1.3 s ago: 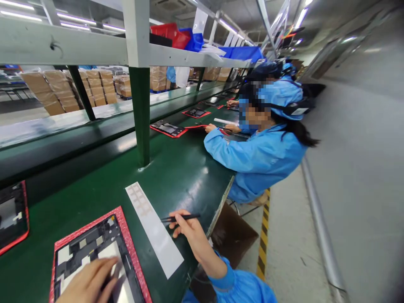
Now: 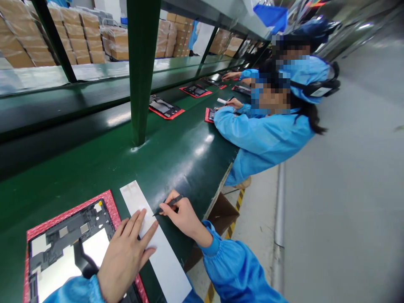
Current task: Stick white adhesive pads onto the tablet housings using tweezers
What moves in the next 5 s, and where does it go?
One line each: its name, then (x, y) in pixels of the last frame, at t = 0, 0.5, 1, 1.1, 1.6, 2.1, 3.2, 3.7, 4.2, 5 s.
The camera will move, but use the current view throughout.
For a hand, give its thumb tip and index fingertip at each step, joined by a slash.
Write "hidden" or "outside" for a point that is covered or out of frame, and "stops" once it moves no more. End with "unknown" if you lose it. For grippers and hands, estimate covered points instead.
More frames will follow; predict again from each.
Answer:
black tweezers: (169, 205) (168, 206) (168, 206) (168, 204) (167, 204) (169, 202) (148, 244) stops
white adhesive backing strip: (154, 239) (154, 240) (154, 240) (154, 240) (154, 243) (153, 242) (143, 226) stops
left hand: (149, 242)/(158, 221) (149, 242)/(159, 221) (149, 243)/(158, 221) (149, 243)/(158, 221) (154, 244)/(161, 222) (152, 243)/(160, 224) (109, 284)/(118, 269) (109, 282)/(118, 266) (109, 281)/(118, 266) (108, 293)/(128, 272)
right hand: (159, 202)/(165, 206) (159, 202)/(166, 206) (160, 204)/(166, 207) (160, 202)/(167, 206) (160, 201)/(166, 204) (163, 198)/(169, 200) (134, 244)/(145, 246) stops

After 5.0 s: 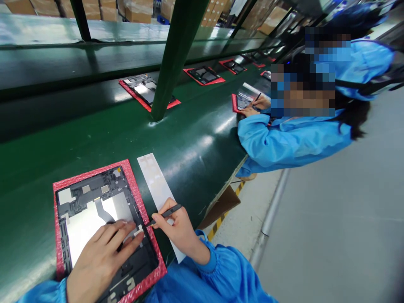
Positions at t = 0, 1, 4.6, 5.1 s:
black tweezers: (165, 215) (174, 216) (181, 199) (191, 199)
right hand: (152, 213)/(160, 217) (164, 212)/(154, 203) (171, 199)/(171, 191) (190, 195)/(177, 193)

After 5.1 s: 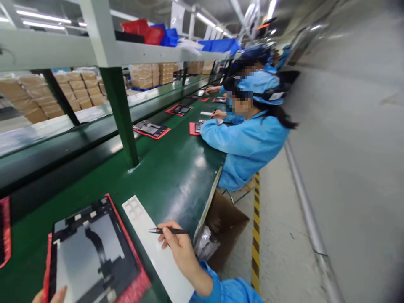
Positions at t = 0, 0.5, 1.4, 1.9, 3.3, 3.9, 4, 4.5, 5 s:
black tweezers: (169, 231) (164, 214) (157, 216) (157, 216) (155, 254) (154, 254) (154, 254) (154, 254) (157, 248)
right hand: (164, 226)/(158, 229) (156, 212)/(161, 213) (150, 217)/(155, 220) (150, 215)/(156, 218) (144, 255)/(150, 260) (143, 256)/(150, 263) (143, 256)/(150, 262) (143, 256)/(150, 263) (148, 243)/(155, 249)

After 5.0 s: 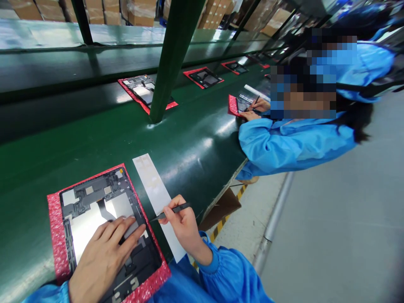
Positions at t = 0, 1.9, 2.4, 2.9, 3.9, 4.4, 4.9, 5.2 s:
black tweezers: (172, 211) (162, 224) (166, 221) (189, 194) (184, 195) (184, 195) (190, 176) (178, 168)
tablet housing on red bubble wrap: (108, 235) (112, 245) (102, 224) (4, 136) outside stops
tablet housing on red bubble wrap: (145, 92) (145, 92) (145, 92) (145, 92) (109, 101) (107, 150) (105, 226) (98, 210)
small white adhesive pad: hidden (143, 234) (133, 232) hidden hidden hidden hidden hidden
left hand: (126, 239)/(144, 225) (48, 287)/(42, 260) (71, 230)/(73, 219) outside (97, 104)/(92, 105) unknown
right hand: (164, 205)/(168, 210) (155, 226)/(144, 218) (158, 221)/(149, 217) (182, 188)/(174, 182) (177, 192)/(170, 190) (178, 191)/(170, 190) (184, 170)/(183, 175) (172, 163)/(176, 167)

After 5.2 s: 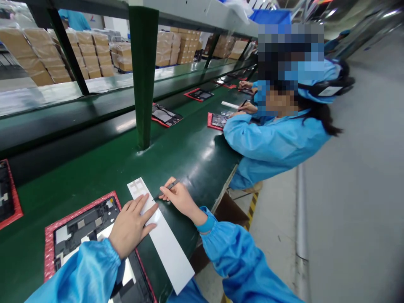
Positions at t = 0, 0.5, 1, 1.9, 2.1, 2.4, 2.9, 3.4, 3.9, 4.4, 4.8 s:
black tweezers: (166, 189) (165, 190) (165, 189) (167, 239) (156, 241) (155, 241) (155, 240) (155, 240) (155, 240) (155, 240) (157, 233)
tablet housing on red bubble wrap: (93, 248) (93, 248) (93, 248) (95, 282) (96, 277) (95, 275) stops
small white adhesive pad: hidden hidden hidden (142, 260) (132, 261) (132, 263) (132, 263) (132, 263) (133, 262) (133, 259) hidden
left hand: (156, 221)/(159, 204) (155, 224)/(158, 205) (155, 224)/(158, 205) (120, 247)/(125, 233) (119, 274)/(125, 258) (118, 271)/(126, 254) (118, 271)/(127, 253) (118, 271)/(126, 253) (118, 275)/(130, 259) (115, 278)/(136, 263) (117, 274)/(136, 256)
right hand: (159, 186)/(164, 189) (158, 188)/(163, 191) (158, 188)/(163, 190) (158, 231)/(166, 236) (146, 240)/(153, 244) (144, 239)/(152, 244) (144, 238)/(151, 244) (144, 239)/(151, 244) (144, 239)/(150, 244) (143, 239)/(149, 245) (153, 226)/(153, 229)

